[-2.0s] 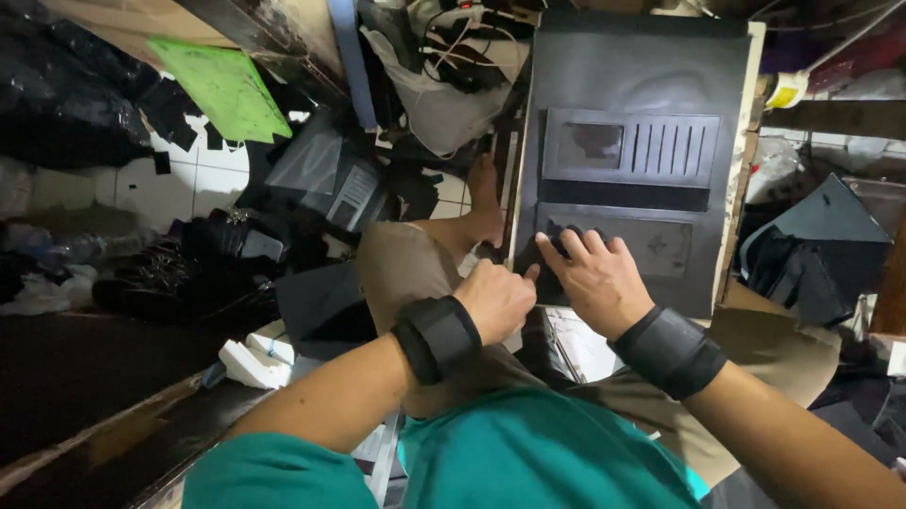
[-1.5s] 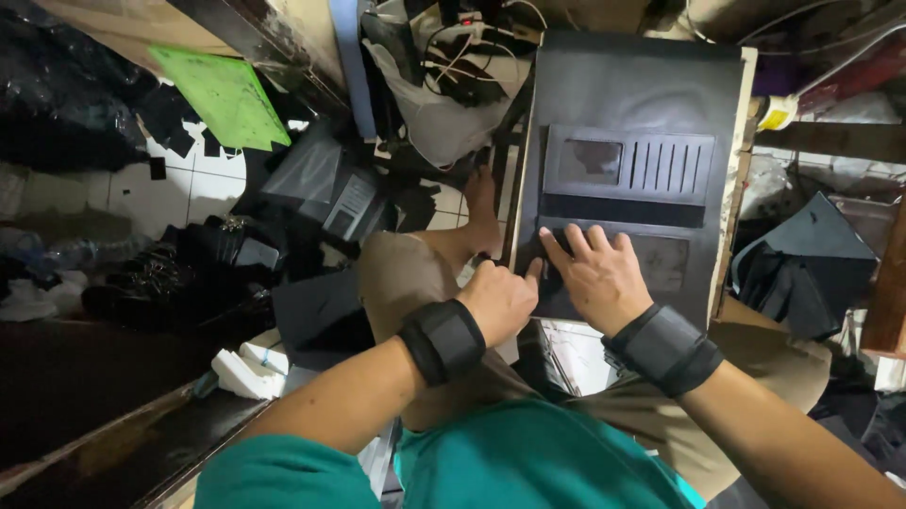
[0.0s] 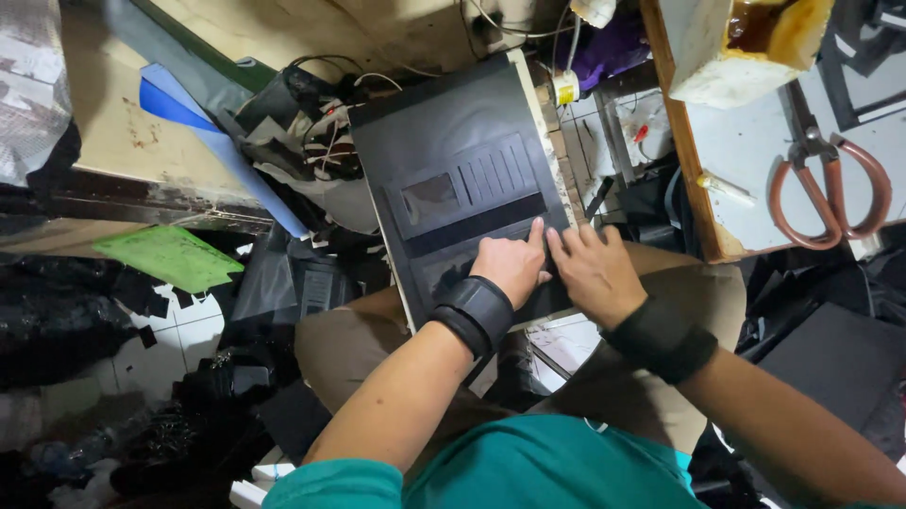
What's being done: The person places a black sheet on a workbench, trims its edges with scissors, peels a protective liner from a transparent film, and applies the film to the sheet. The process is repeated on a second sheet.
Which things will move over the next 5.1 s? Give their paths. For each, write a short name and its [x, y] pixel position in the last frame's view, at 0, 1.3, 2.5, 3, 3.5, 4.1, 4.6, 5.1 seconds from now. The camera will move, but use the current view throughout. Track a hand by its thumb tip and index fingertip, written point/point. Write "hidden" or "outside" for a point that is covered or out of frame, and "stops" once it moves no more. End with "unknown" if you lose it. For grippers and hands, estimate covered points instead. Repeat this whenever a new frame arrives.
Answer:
left hand: [546, 276]/[536, 221] [492, 320]/[508, 288] [439, 325]/[435, 290] [456, 334]/[444, 318] [453, 327]/[444, 318] [405, 247]/[395, 245] [409, 243]/[402, 237] [416, 242]/[410, 227]
right hand: [566, 262]/[547, 228] [573, 296]/[557, 270] [469, 310]/[436, 286] [463, 297]/[430, 277] [455, 280]/[433, 261] [554, 231]/[551, 198] [553, 233]/[552, 199] [557, 223]/[552, 197]

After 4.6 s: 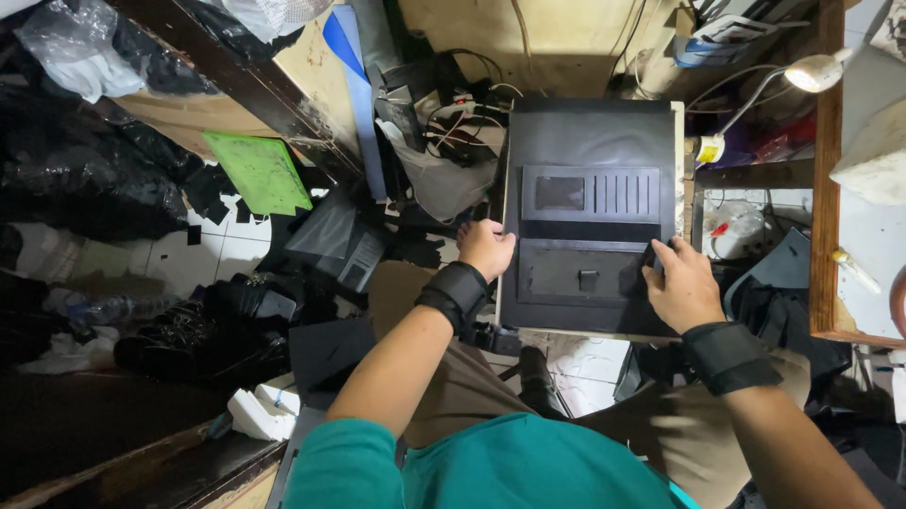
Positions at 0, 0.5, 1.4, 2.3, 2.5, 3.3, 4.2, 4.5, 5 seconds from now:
black wallet sheet with card slots and clear pocket: [592, 215] [593, 218] [592, 215] [499, 197] [330, 213] [231, 276] [272, 245] [272, 245] hidden
left hand: [513, 237]/[503, 232] [536, 232]/[529, 220] [545, 247]/[536, 229] [449, 201]/[448, 175] [276, 219]/[271, 177] [159, 263]/[143, 258] [324, 351]/[327, 361] [312, 336]/[315, 344] [383, 241]/[384, 239]
right hand: [648, 272]/[655, 242] [655, 264]/[655, 241] [656, 261]/[655, 241] [677, 242]/[673, 226] [670, 245]/[671, 231] [652, 250]/[666, 228] [635, 253]/[648, 246] [638, 266]/[644, 253] [788, 358]/[794, 329]

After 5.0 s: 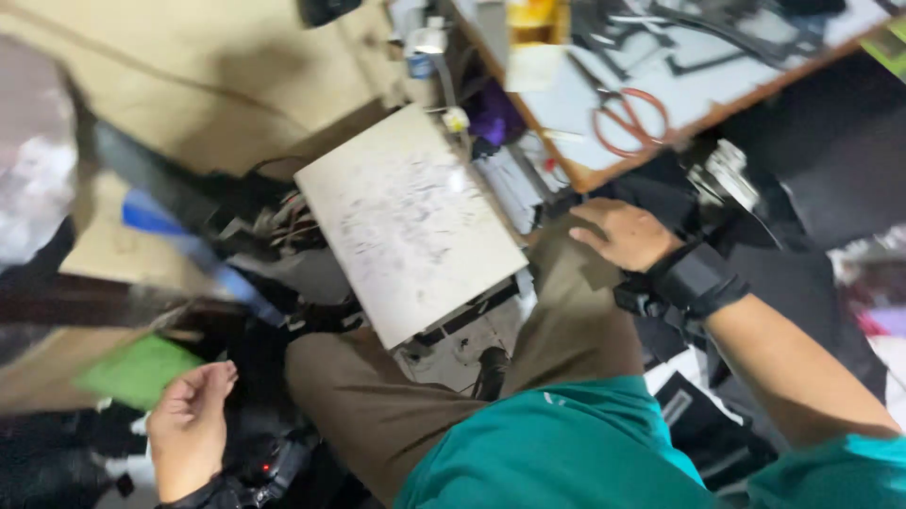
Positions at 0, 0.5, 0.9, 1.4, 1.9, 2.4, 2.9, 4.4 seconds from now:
black wallet sheet with card slots and dark lining: hidden hidden hidden hidden [630, 307] [675, 284] [683, 260] [433, 258]
left hand: [220, 370]/[225, 368] [413, 300]/[406, 280] [426, 309]/[409, 281] [430, 315]/[401, 289] [433, 314]/[402, 290] [432, 309]/[403, 283] [446, 311]/[417, 284] [282, 305]/[261, 315]
right hand: [574, 234]/[570, 212] [677, 265]/[680, 257] [645, 299]/[644, 301] [616, 316]/[623, 302] [636, 311]/[646, 313] [675, 305]/[669, 300] [692, 268]/[693, 270] [507, 170]/[474, 187]

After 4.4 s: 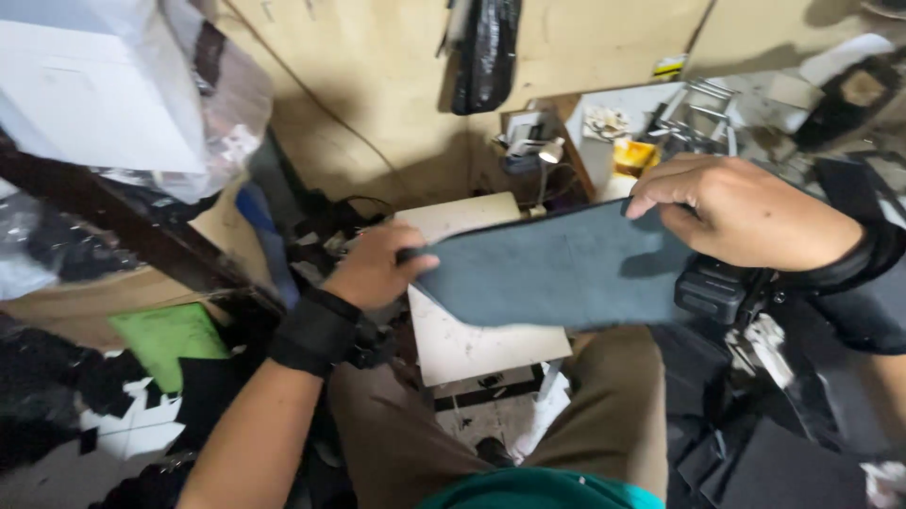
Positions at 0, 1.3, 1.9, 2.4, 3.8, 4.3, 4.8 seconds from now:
black wallet sheet with card slots and dark lining: [552, 269] [458, 310] [470, 318] [466, 315] stops
large scissors with copper-colored handles: [673, 230] [673, 230] [673, 230] [673, 230] [673, 230] [674, 236] [670, 328]
left hand: [439, 258]/[411, 263] [398, 386]/[393, 380] [463, 346]/[461, 329] [493, 322]/[496, 298] [464, 291]/[459, 279] [469, 283]/[458, 271] [463, 274]/[462, 274]
right hand: [663, 209]/[629, 216] [539, 325]/[532, 313] [527, 321]/[530, 303] [518, 323]/[528, 303] [654, 261]/[664, 260] [673, 259]/[686, 277] [671, 351]/[655, 330]

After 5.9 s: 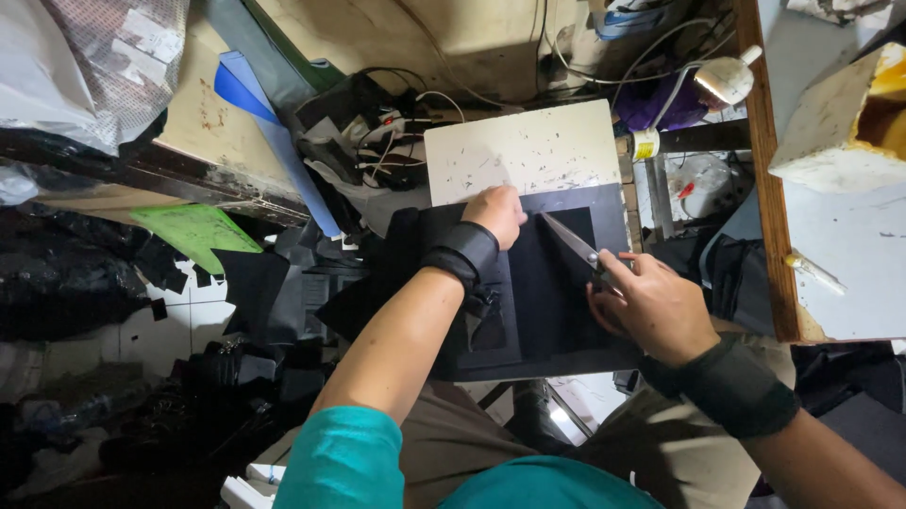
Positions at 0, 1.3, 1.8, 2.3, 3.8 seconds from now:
large scissors with copper-colored handles: [595, 266] [583, 263] [599, 268] [586, 266] [609, 387]
left hand: [517, 216]/[516, 217] [522, 217]/[512, 221] [537, 210]/[530, 204] [528, 209]/[524, 215] [524, 329]/[516, 331]
right hand: [603, 301]/[599, 252] [585, 290]/[583, 248] [596, 303]/[600, 258] [581, 301]/[584, 255] [624, 413]/[616, 372]

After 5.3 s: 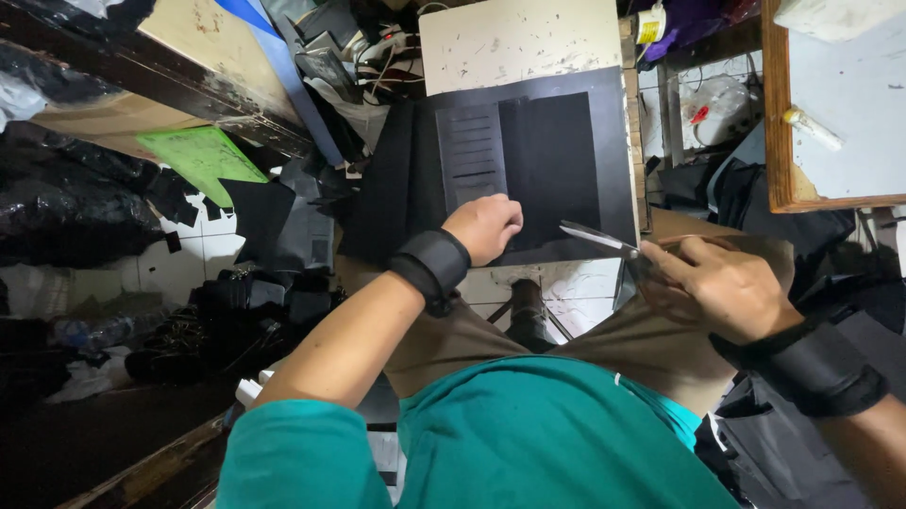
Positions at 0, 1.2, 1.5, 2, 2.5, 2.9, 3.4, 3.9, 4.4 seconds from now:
black wallet sheet with card slots and dark lining: [503, 173] [503, 173] [509, 182] [522, 188] [525, 187] [530, 186] [515, 185] [520, 188] [530, 195]
large scissors with copper-colored handles: [634, 254] outside outside outside outside stops
small white glue spatula: [814, 127] [814, 127] [814, 127] [814, 127] [814, 127] [838, 137] [820, 133] outside outside
left hand: [516, 227]/[515, 230] [426, 178]/[406, 153] [439, 188]/[414, 165] [454, 183]/[423, 163] [468, 180]/[447, 179] [468, 178]/[446, 188] [444, 183]/[424, 190] [521, 177]/[517, 151] [554, 200]/[568, 177]
right hand: [658, 291]/[645, 241] [887, 234]/outside outside outside [855, 167]/[882, 137] [847, 155]/[866, 140] [826, 156]/[853, 148] outside outside

